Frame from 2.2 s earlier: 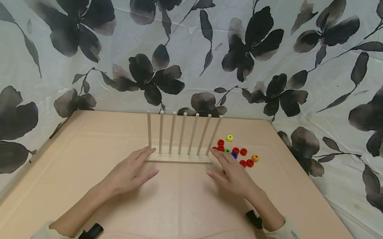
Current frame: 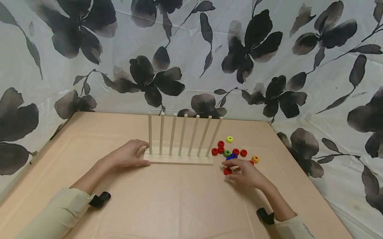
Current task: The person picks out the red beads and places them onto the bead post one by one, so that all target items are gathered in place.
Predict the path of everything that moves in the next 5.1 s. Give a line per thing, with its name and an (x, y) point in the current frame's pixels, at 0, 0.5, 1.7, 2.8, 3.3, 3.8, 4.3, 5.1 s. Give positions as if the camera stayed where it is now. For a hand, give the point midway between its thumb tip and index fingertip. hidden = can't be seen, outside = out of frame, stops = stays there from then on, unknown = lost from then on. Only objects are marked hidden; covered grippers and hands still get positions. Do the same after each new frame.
red bead: (227, 171) (227, 171) (226, 171) (224, 164) (223, 158) (221, 154) (221, 152) (221, 147)
right hand: (223, 172) (223, 174) (224, 174) (222, 167) (220, 161) (218, 157) (217, 155) (218, 150)

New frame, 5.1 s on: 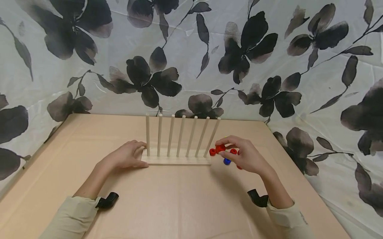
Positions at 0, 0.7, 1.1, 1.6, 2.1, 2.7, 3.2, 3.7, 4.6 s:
red bead: (220, 148) (216, 139) (214, 135) (207, 131) (202, 125) (196, 120) (188, 116) (185, 116) (178, 155)
right hand: (217, 151) (213, 143) (210, 138) (204, 133) (199, 127) (193, 122) (184, 118) (181, 119) (183, 125)

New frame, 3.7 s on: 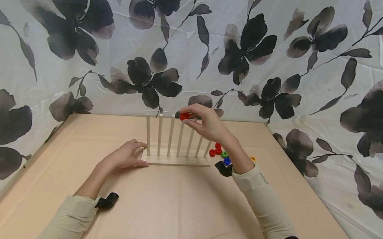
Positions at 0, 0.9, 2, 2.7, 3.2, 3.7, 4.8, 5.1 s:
red bead: (185, 116) (177, 155) stops
right hand: (180, 118) (183, 124) (186, 149) (191, 159) (195, 165) (201, 165) (211, 157) (211, 156)

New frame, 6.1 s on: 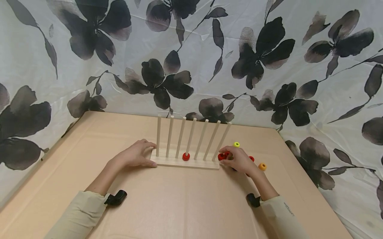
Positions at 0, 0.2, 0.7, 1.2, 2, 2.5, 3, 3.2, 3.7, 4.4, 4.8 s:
red bead: (221, 157) (221, 157) (221, 157) (221, 157) (226, 147) (231, 139) (234, 129) (235, 127) (237, 121) (232, 115) (225, 115)
right hand: (219, 158) (220, 159) (219, 158) (219, 159) (224, 149) (229, 140) (233, 130) (233, 128) (236, 121) (231, 115) (224, 115)

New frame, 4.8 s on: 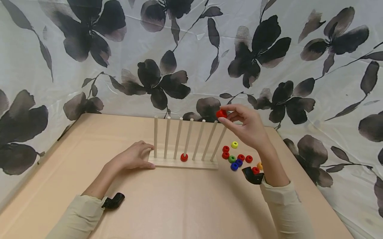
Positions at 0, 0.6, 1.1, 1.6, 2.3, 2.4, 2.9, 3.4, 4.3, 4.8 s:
red bead: (221, 115) (207, 115) (197, 118) (193, 118) (185, 152) stops
right hand: (220, 115) (205, 117) (194, 119) (190, 120) (190, 121) (191, 121) (196, 129) (207, 138) (219, 143) (222, 146)

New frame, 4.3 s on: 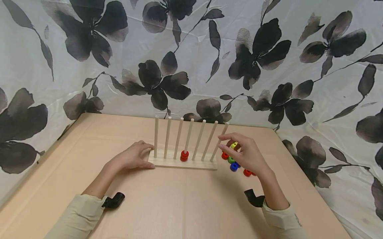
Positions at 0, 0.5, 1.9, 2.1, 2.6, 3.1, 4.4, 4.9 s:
red bead: (225, 156) (225, 156) (225, 156) (225, 156) (225, 156) (224, 155) (228, 148) (228, 146)
right hand: (219, 144) (222, 148) (223, 156) (223, 155) (224, 155) (223, 156) (225, 150) (225, 147)

